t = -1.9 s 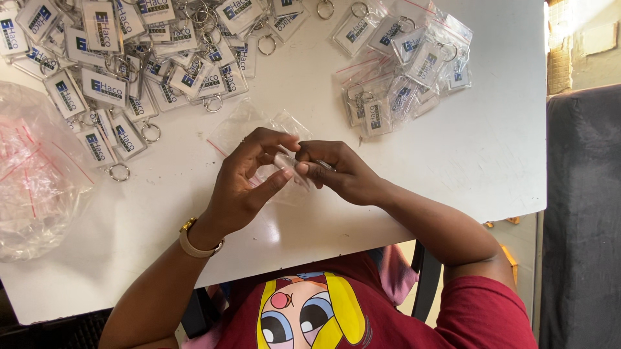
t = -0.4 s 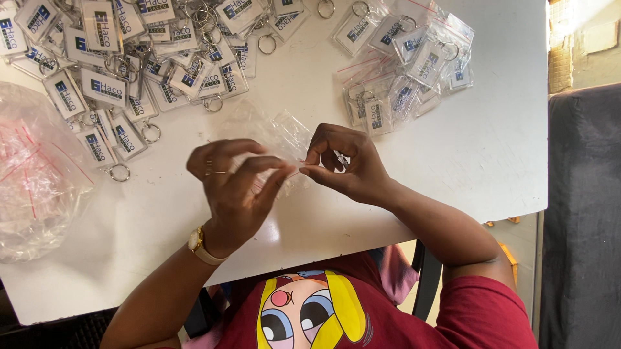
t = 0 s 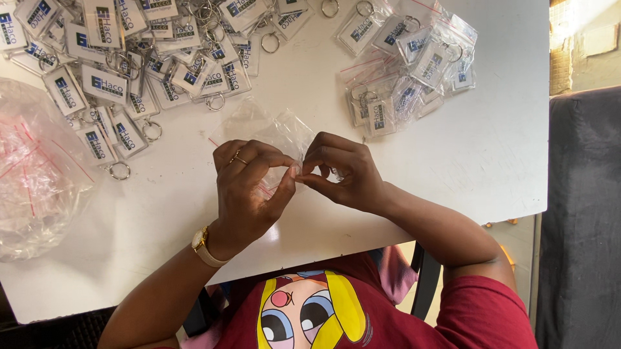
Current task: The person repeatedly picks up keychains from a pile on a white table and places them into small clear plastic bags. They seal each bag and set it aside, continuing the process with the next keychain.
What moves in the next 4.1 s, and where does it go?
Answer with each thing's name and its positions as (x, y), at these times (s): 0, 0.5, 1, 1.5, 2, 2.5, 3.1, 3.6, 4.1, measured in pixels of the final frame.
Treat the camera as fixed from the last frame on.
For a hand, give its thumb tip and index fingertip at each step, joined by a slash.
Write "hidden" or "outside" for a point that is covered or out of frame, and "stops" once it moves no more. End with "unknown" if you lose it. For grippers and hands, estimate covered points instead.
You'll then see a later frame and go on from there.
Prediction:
small clear zip bag: (295, 175) (303, 168) (300, 167) (283, 141) (277, 140) (276, 138) (286, 143) (270, 142) (273, 142)
acrylic Haco keychain with metal ring: (333, 174) (341, 167) (337, 167) (336, 161) (320, 156) (305, 151) (306, 168) (304, 152) (299, 158)
left hand: (296, 169)/(293, 170) (308, 183)/(299, 168) (297, 168)/(293, 162) (274, 145)/(273, 152) (268, 142)/(266, 154) (268, 140)/(265, 154) (276, 147)/(276, 159) (280, 147)/(278, 154) (282, 148)/(278, 155)
right hand: (294, 175)/(301, 174) (300, 170)/(310, 165) (304, 167)/(308, 166) (323, 175)/(323, 143) (321, 151)/(311, 149) (315, 160)/(290, 136) (305, 166)/(312, 175) (309, 155)/(306, 156) (298, 174)/(303, 156)

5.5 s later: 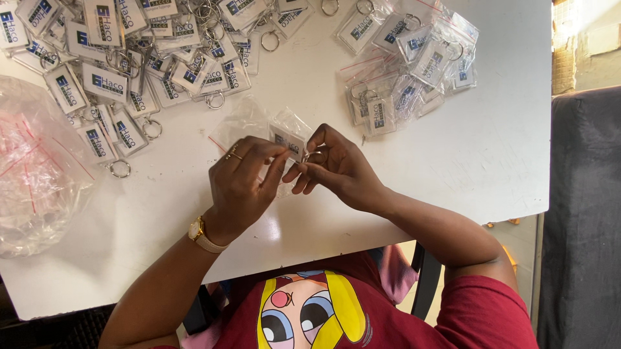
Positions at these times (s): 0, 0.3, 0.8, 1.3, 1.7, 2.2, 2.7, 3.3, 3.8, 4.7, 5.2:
small clear zip bag: (278, 142) (281, 143) (289, 147) (289, 154) (292, 162) (298, 171) (296, 166) (300, 168) (305, 171) (297, 174) (294, 170)
acrylic Haco keychain with metal ring: (289, 145) (289, 146) (292, 148) (291, 154) (293, 164) (298, 173) (296, 169) (299, 171) (303, 174) (297, 175) (294, 172)
left hand: (288, 149)/(285, 151) (286, 149)/(284, 151) (290, 152)/(285, 157) (295, 170)/(293, 173) (292, 170)/(290, 173) (289, 177)/(290, 176) (278, 168)/(280, 167) (286, 167)/(283, 170) (295, 173)/(292, 175) (285, 172)/(280, 177) (281, 170)/(274, 174)
right hand: (300, 167)/(303, 155) (298, 168)/(299, 158) (299, 168)/(302, 162) (300, 174)/(307, 169) (299, 189)/(304, 178) (305, 173)/(308, 168) (310, 161)/(312, 151) (309, 165)/(309, 160) (307, 171)/(310, 168) (309, 169)/(311, 166) (310, 165)/(312, 160)

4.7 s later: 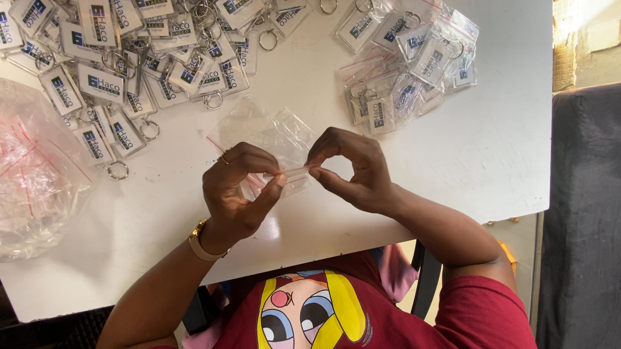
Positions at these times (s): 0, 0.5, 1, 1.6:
small clear zip bag: (296, 174) (293, 170) (371, 91) (396, 97)
acrylic Haco keychain with metal ring: (296, 175) (293, 172) (372, 96) (398, 99)
left hand: (284, 172)/(279, 178) (280, 170)/(273, 174) (238, 140)/(250, 148) (241, 141)/(250, 151)
right hand: (308, 169)/(310, 166) (309, 165)/(311, 160) (405, 67)/(412, 73) (457, 28)/(462, 35)

